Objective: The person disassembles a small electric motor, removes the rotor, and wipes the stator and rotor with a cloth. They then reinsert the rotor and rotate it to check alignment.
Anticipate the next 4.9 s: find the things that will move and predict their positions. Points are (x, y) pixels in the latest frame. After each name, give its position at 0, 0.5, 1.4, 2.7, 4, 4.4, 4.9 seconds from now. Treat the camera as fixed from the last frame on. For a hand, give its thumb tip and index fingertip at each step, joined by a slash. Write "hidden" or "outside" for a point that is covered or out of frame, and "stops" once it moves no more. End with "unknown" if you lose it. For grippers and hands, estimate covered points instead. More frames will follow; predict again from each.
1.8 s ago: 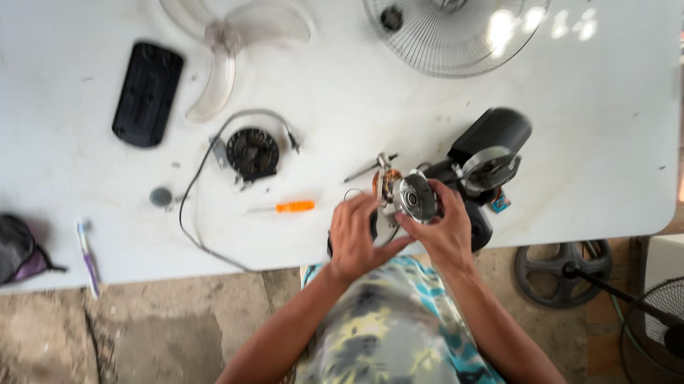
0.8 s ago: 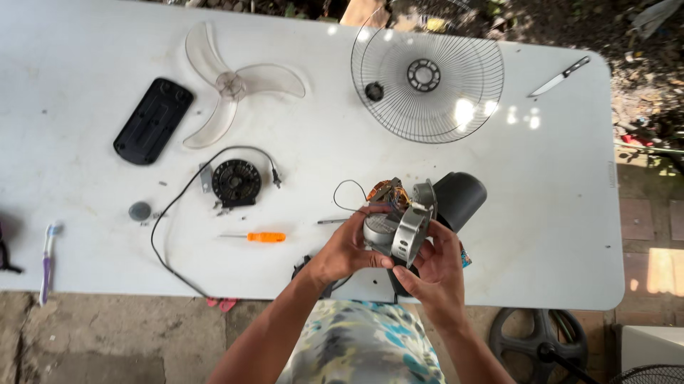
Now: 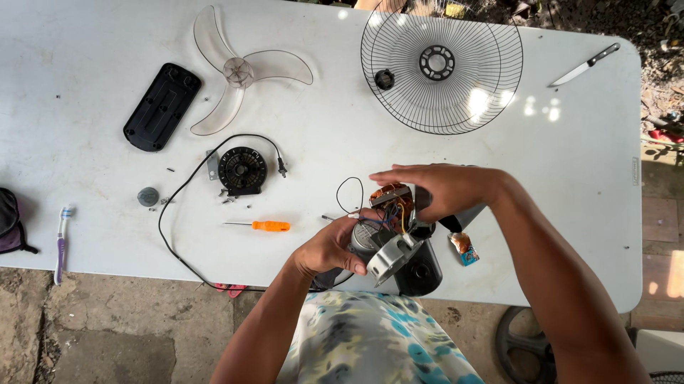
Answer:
silver motor end housing with small gear motor: (385, 251) (383, 236) (401, 224) (416, 221) stops
copper-wound motor stator: (392, 201) (410, 178) (422, 197) (421, 181) (418, 176) (418, 176) (411, 177)
left hand: (364, 273)/(386, 220) (369, 264)/(384, 208) (392, 252)/(386, 200) (413, 252)/(395, 199) (414, 244)/(393, 204) (420, 250)/(392, 201) (419, 249)/(392, 201)
right hand: (421, 222)/(367, 178) (415, 206)/(399, 166) (437, 241)/(439, 186) (462, 238)/(464, 189) (473, 245)/(465, 190) (478, 241)/(466, 189) (469, 249)/(461, 195)

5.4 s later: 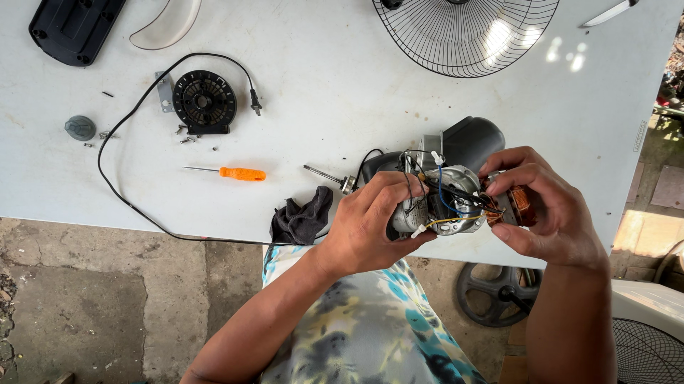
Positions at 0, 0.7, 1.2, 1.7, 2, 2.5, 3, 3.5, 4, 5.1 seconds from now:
silver motor end housing with small gear motor: (440, 204) (441, 205) (440, 204) (430, 197) (425, 199) (440, 199) (445, 199) (444, 206) stops
copper-wound motor stator: (511, 203) (514, 203) (519, 201) (498, 204) (497, 199) (526, 202) (529, 204) (529, 208) (518, 208) (516, 204)
left hand: (431, 234)/(416, 188) (432, 237)/(420, 193) (426, 237)/(411, 192) (376, 206)/(355, 157) (424, 250)/(366, 195) (422, 220)/(410, 177) (427, 222)/(420, 179) (430, 226)/(419, 180) stops
right hand: (503, 230)/(495, 193) (497, 224)/(500, 197) (495, 221)/(497, 188) (474, 215)/(474, 187) (476, 219)/(459, 194) (493, 208)/(493, 189) (499, 212)/(498, 197) (501, 219)/(499, 202) (485, 237)/(493, 201) (489, 245)/(493, 180)

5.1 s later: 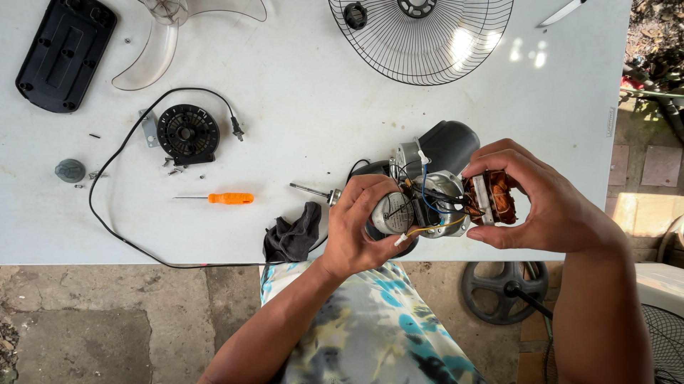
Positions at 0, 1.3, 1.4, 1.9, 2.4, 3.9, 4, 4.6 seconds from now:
silver motor end housing with small gear motor: (423, 208) (417, 207) (417, 203) (379, 180) (371, 174) (367, 178) (366, 176) (383, 182)
copper-wound motor stator: (491, 197) (468, 200) (462, 197) (416, 185) (409, 185) (400, 192) (400, 190) (421, 188)
left hand: (413, 231)/(395, 186) (413, 230)/(395, 184) (414, 229)/(396, 182) (369, 186)/(375, 157) (363, 178)/(370, 151) (360, 186)/(370, 151) (362, 185)/(370, 150) (383, 191)/(377, 152)
right hand: (472, 240)/(466, 176) (456, 210)/(447, 171) (456, 205)/(440, 162) (423, 237)/(452, 153) (399, 214)/(431, 160) (387, 219)/(430, 168) (388, 217)/(431, 165) (406, 219)/(436, 161)

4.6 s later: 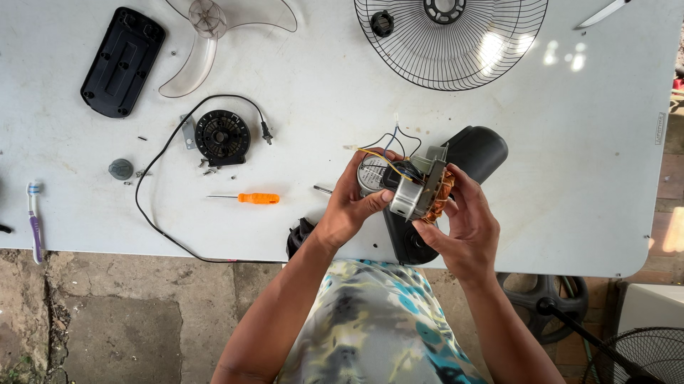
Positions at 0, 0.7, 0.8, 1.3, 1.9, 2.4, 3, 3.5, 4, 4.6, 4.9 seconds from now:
silver motor end housing with small gear motor: (394, 186) (388, 179) (387, 184) (395, 176) (415, 161) (420, 176) (407, 194) (407, 196) (403, 194) (444, 189) (447, 183)
copper-wound motor stator: (433, 192) (424, 186) (422, 188) (431, 178) (456, 159) (459, 179) (441, 210) (434, 215) (434, 211) (482, 189) (489, 185)
left hand: (394, 194)/(390, 155) (381, 181)/(384, 153) (379, 184)/(382, 154) (371, 177)/(381, 147) (393, 168)/(380, 140) (398, 202)/(386, 140) (386, 213)/(386, 143) (386, 199)/(393, 146) (387, 212)/(376, 138) (434, 230)/(389, 141) (440, 225)/(386, 138)
right hand: (416, 222)/(448, 166) (406, 216)/(444, 161) (402, 220)/(438, 164) (425, 213)/(443, 151) (459, 174)/(448, 146) (449, 208)/(458, 152) (425, 232)/(450, 186) (418, 232)/(446, 197) (416, 238)/(444, 188) (494, 220)/(474, 146) (478, 194)/(493, 138)

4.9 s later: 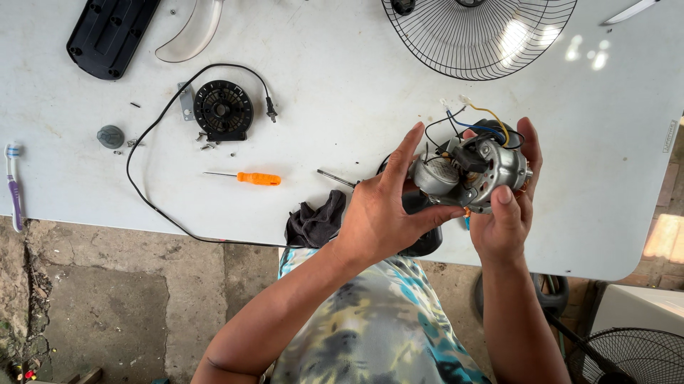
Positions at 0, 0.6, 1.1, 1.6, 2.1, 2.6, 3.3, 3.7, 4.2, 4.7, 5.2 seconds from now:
silver motor end housing with small gear motor: (470, 174) (411, 154) (399, 134) hidden hidden hidden hidden hidden hidden hidden hidden
copper-wound motor stator: (515, 179) (446, 166) (402, 146) (418, 150) (426, 144) stops
left hand: (458, 217)/(411, 121) (422, 198)/(373, 120) (385, 181)/(401, 126) (394, 180)/(412, 118) (327, 169)/(332, 160) (317, 170)/(330, 163) (307, 171)/(305, 163) (286, 167)/(288, 152) (386, 170)/(378, 156) (410, 178)/(404, 160) (425, 188)/(423, 171)
right hand: (503, 188)/(521, 129) (392, 185)/(494, 130) (392, 175)/(441, 97) (396, 161)/(446, 108) (395, 160)/(453, 105) (396, 158)/(452, 103) (398, 156)/(451, 104) (399, 157)/(452, 104) stops

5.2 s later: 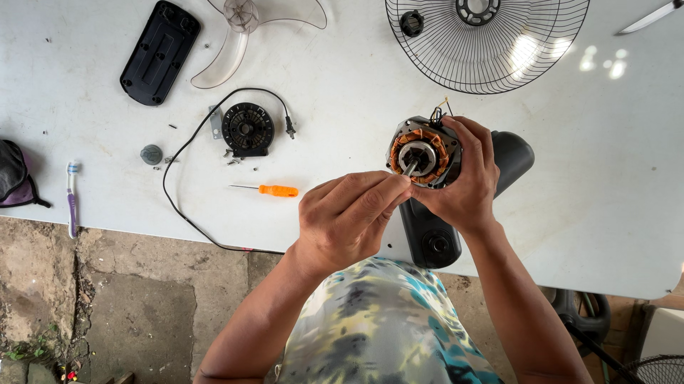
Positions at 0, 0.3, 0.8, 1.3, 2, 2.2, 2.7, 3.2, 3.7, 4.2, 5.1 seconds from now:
copper-wound motor stator: (421, 155) (421, 155) (422, 157) (425, 156) (422, 159) (422, 159) (423, 158) (425, 158) (427, 158) (431, 160) (484, 185)
rotor with long steel shaft: (414, 163) (408, 165) (408, 173) (417, 177) (426, 194) (429, 196) (428, 189) (424, 189) (434, 193) (450, 197) (495, 202)
left hand: (410, 194)/(404, 177) (404, 190)/(405, 175) (420, 191)/(387, 180) (426, 200)/(387, 190) (414, 197)/(399, 189) (426, 195)/(384, 217) (410, 195)/(391, 197) (425, 207)/(385, 200) (404, 198)/(411, 177) (432, 200)/(409, 207) (429, 199)/(447, 177)
right hand: (398, 171)/(447, 121) (399, 173)/(446, 123) (400, 170)/(449, 122) (402, 174)/(453, 124) (399, 174)/(451, 128) (410, 165)/(451, 125) (407, 168)/(451, 125) (402, 176)/(453, 126) (405, 170)/(456, 125) (407, 171)/(465, 131) (444, 217)/(487, 141)

